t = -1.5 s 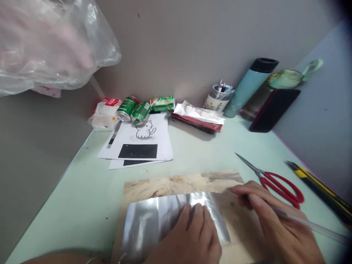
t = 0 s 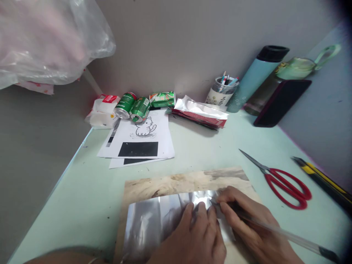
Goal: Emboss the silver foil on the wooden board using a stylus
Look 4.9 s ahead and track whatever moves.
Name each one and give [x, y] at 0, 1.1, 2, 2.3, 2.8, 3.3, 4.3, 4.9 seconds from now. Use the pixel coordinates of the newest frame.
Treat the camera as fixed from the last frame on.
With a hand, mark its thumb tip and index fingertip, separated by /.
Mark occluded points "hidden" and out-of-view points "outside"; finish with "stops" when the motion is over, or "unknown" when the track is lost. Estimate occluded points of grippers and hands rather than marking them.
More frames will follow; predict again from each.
left hand: [217, 238]/[216, 222] [219, 242]/[216, 224] [217, 243]/[215, 223] [217, 243]/[215, 223] [219, 245]/[216, 222] [218, 242]/[216, 222] [216, 241]/[212, 225] [216, 243]/[210, 228]
right hand: [220, 201]/[220, 212] [221, 199]/[219, 206] [220, 199]/[219, 210] [221, 199]/[220, 209] [220, 201]/[221, 213] [221, 200]/[222, 213] [224, 202]/[229, 218] [222, 204]/[226, 219]

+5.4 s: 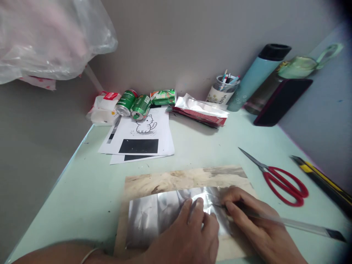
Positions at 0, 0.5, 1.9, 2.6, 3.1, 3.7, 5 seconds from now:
clear pen stylus with black tip: [276, 220] [273, 223] [275, 231] [274, 225] [269, 227] [290, 218] [266, 215]
right hand: [227, 199]/[230, 215] [223, 200]/[226, 213] [222, 202]/[223, 215] [223, 202]/[226, 216] [219, 202]/[221, 214] [239, 196]/[239, 209] [217, 193]/[220, 205]

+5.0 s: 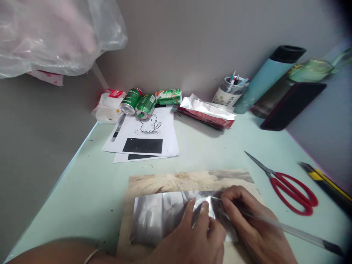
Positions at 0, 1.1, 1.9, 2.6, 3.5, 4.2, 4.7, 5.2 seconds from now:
clear pen stylus with black tip: [277, 224] [272, 224] [274, 223] [278, 222] [274, 228] [281, 233] [280, 238] [282, 230]
left hand: [221, 237]/[218, 223] [219, 236]/[217, 223] [220, 239]/[218, 223] [219, 242]/[217, 224] [222, 249]/[215, 227] stops
right hand: [223, 198]/[226, 210] [222, 198]/[227, 213] [225, 198]/[230, 214] [228, 199]/[233, 217] [224, 201]/[231, 220] [228, 205]/[234, 223] [224, 205]/[230, 224] [228, 203]/[234, 221]

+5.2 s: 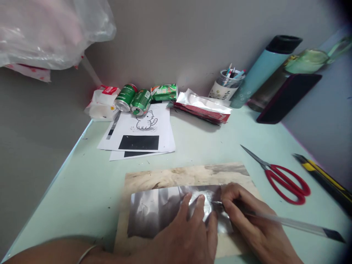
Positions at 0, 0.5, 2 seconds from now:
clear pen stylus with black tip: [275, 219] [274, 227] [287, 199]
silver foil sheet: [177, 210] [177, 210] [189, 238]
left hand: [218, 241]/[215, 215] [219, 245]/[214, 214] [205, 230]/[196, 217]
right hand: [223, 196]/[229, 213] [220, 198]/[226, 217] [253, 181]/[252, 197]

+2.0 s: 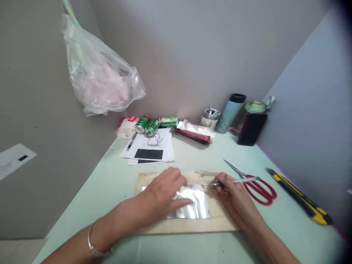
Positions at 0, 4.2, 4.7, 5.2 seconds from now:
left hand: [188, 199]/[183, 190] [121, 180]/[120, 168] [114, 180]/[113, 170] [147, 190]/[151, 172]
right hand: [217, 172]/[220, 185] [219, 174]/[218, 170] stops

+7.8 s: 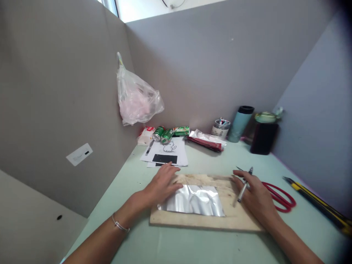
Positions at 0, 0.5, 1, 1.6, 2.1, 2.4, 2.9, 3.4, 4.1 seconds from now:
clear pen stylus with black tip: [245, 186] [232, 196] [235, 198] [233, 197] [228, 195] [230, 193] [241, 187] [242, 186] [244, 194]
left hand: [181, 185]/[181, 171] [206, 220]/[209, 182] [208, 221]/[208, 182] [207, 213]/[209, 185] [215, 222]/[220, 209] [225, 249]/[222, 213] [225, 255]/[228, 209] [222, 217]/[224, 209] [221, 217]/[224, 211]
right hand: [234, 178]/[232, 175] [217, 188]/[216, 186] [216, 188]/[213, 185] [218, 187]/[215, 184] [220, 190]/[216, 182] [221, 186]/[220, 180] [224, 176]/[214, 186] [220, 181]/[226, 190] [218, 186]/[223, 194]

